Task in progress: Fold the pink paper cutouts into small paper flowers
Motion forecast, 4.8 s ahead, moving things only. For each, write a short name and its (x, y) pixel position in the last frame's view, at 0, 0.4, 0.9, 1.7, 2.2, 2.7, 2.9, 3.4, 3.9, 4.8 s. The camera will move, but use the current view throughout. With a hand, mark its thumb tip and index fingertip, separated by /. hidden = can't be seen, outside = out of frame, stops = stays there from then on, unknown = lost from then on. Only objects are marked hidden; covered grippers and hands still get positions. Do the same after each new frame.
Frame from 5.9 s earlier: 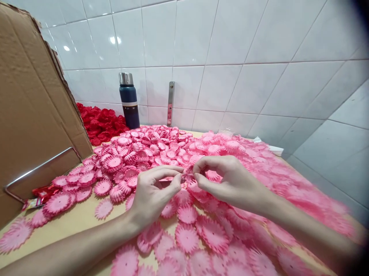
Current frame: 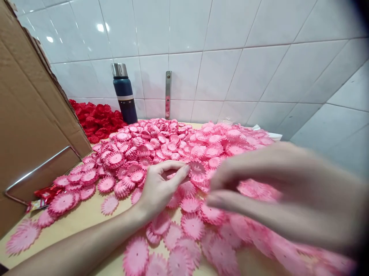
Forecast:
pink paper flower cutout: (196, 167) (193, 170) (193, 165) (180, 155) (194, 162) (195, 168) (195, 168) (194, 170) (195, 171) (193, 174)
left hand: (190, 170)/(193, 173) (193, 171)/(198, 176) (192, 167)/(194, 172) (176, 156)/(175, 162) (190, 166)/(189, 167) (192, 170)/(195, 169) (193, 172)/(196, 169) (193, 171)/(196, 169) (195, 173)/(196, 169) (195, 178)/(198, 182)

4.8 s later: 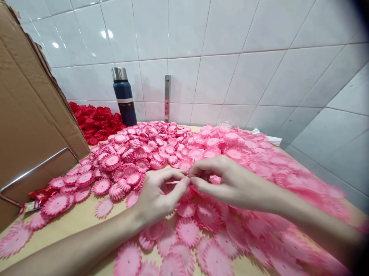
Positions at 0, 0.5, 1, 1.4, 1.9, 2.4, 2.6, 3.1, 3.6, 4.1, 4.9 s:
pink paper flower cutout: (189, 177) (190, 175) (189, 175) (191, 179) (190, 178) (190, 174) (189, 177) (169, 156) (184, 168) (187, 171) (188, 170)
left hand: (190, 181)/(193, 185) (182, 181)/(186, 186) (192, 179)/(192, 185) (188, 183)/(194, 186) (187, 182)/(195, 184) (189, 180)/(199, 180) (186, 176)/(194, 179) (165, 154)/(168, 163) (184, 167)/(190, 168) (187, 171)/(191, 169) (188, 171)/(191, 170)
right hand: (196, 181)/(199, 191) (202, 178)/(203, 186) (197, 181)/(196, 191) (199, 180)/(200, 189) (191, 184)/(197, 189) (192, 180)/(195, 188) (194, 179)/(200, 188) (203, 156)/(209, 162) (189, 180)/(184, 186) (189, 180)/(189, 184) (188, 175)/(188, 185)

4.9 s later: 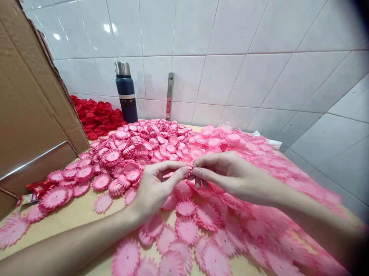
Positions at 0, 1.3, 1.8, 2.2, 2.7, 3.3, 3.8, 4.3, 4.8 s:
pink paper flower cutout: (190, 169) (189, 170) (189, 167) (189, 168) (188, 167) (190, 165) (155, 135) hidden hidden
left hand: (190, 170)/(192, 169) (191, 172)/(193, 169) (192, 173)/(192, 167) (191, 174)/(190, 168) (191, 174)/(187, 160) (192, 175)/(191, 166) (159, 145)/(154, 132) (173, 170)/(182, 156) (177, 175)/(183, 165)
right hand: (191, 173)/(189, 183) (192, 174)/(186, 181) (192, 173)/(190, 180) (191, 178)/(188, 181) (192, 177)/(189, 178) (193, 172)/(190, 169) (199, 164)/(196, 157) (191, 195)/(183, 193) (197, 171)/(191, 156)

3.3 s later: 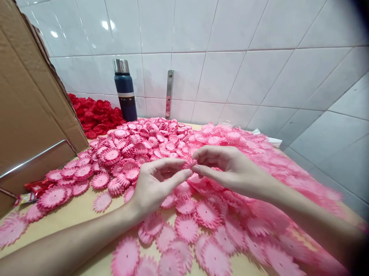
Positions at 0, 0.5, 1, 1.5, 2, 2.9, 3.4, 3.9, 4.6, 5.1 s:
pink paper flower cutout: (190, 163) (155, 134) hidden hidden hidden hidden hidden hidden hidden hidden
pink paper flower cutout: hidden hidden hidden hidden (192, 170) (182, 166) (184, 167) (182, 168) (178, 164) (183, 165)
left hand: (192, 174)/(191, 165) (159, 143)/(154, 130) (173, 169)/(182, 155) (177, 173)/(182, 163) (181, 169)/(187, 166) (183, 169)/(187, 159) (188, 175)/(186, 161) (183, 172)/(186, 168) (185, 170)/(185, 159) (185, 170)/(179, 162)
right hand: (193, 171)/(190, 167) (199, 162)/(196, 155) (191, 193)/(183, 191) (197, 170)/(191, 154) (198, 178)/(188, 168) (206, 179)/(205, 185) (200, 181)/(198, 169) (208, 201)/(211, 207) (209, 163)/(216, 153) (209, 157)/(207, 154)

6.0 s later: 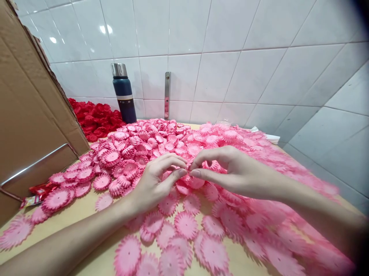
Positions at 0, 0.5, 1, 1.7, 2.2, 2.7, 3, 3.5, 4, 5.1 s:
left hand: (187, 171)/(191, 174) (186, 171)/(188, 177) (186, 170)/(188, 176) (169, 158)/(170, 144) (167, 165)/(177, 149) (188, 176)/(186, 165) (184, 167)/(185, 166) (185, 168)/(188, 171) (185, 168)/(187, 172) (187, 172)/(191, 176)
right hand: (194, 175)/(190, 178) (194, 173)/(191, 178) (192, 170)/(192, 175) (191, 180)/(191, 184) (200, 155)/(195, 151) (189, 169)/(189, 156) (190, 161)/(190, 150) (190, 170)/(182, 155) (188, 177)/(183, 156) (192, 166)/(186, 155)

